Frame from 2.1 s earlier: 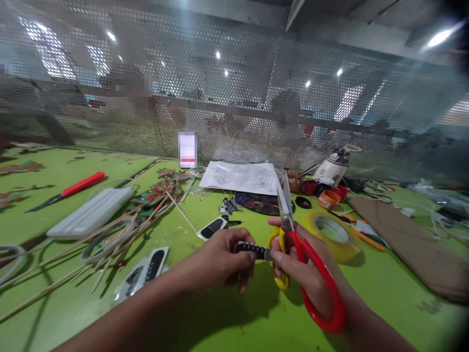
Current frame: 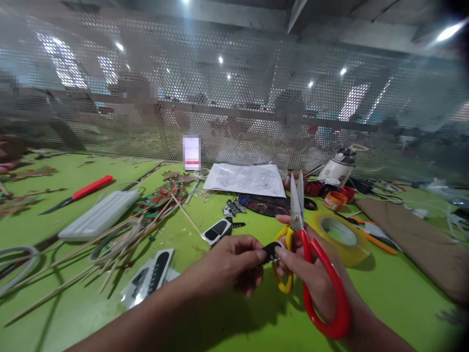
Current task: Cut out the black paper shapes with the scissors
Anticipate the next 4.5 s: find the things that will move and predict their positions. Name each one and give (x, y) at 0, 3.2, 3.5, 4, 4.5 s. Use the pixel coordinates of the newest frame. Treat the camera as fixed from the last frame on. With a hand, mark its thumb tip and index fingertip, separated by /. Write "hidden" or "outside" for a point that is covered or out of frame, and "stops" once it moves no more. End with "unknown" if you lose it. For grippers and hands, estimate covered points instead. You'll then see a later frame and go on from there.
red and yellow scissors: (299, 228) hidden hidden hidden (268, 255)
black paper shoe shape: (271, 252) (245, 225) stops
left hand: (270, 252)/(266, 263) (252, 225)/(248, 234) (252, 226)/(249, 235) (251, 228)/(246, 236) (250, 231)/(249, 234)

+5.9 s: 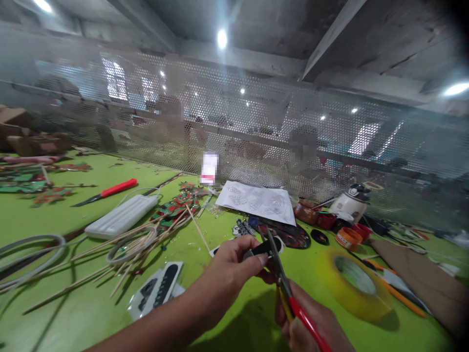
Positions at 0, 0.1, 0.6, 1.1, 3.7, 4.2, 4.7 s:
left hand: (275, 258)/(273, 262) (275, 257)/(273, 263) (275, 257)/(274, 265) (277, 258)/(273, 265) (270, 246)/(262, 255) (271, 245)/(261, 254) (272, 254)/(265, 261)

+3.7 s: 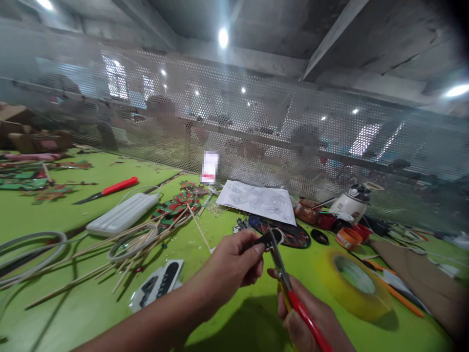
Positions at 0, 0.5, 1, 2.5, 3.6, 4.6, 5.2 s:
left hand: (270, 245)/(263, 254) (271, 244)/(262, 253) (273, 252)/(265, 260) (273, 253)/(265, 260) (273, 255)/(263, 261) (271, 251)/(263, 258) (270, 250)/(260, 255)
right hand: (289, 307)/(263, 277) (291, 317)/(261, 277) (291, 315)/(261, 281) (290, 317)/(260, 280) (286, 319)/(259, 282) (282, 312)/(260, 283) (280, 302)/(261, 281)

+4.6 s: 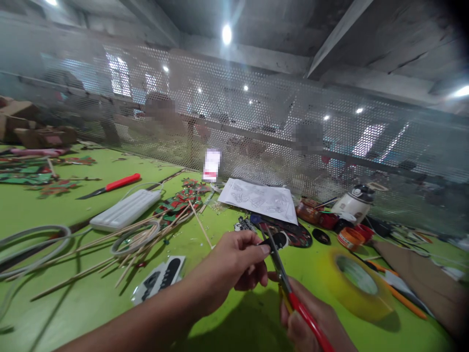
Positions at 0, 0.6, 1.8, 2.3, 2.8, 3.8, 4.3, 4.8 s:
right hand: (284, 310)/(261, 280) (282, 300)/(263, 279) unknown

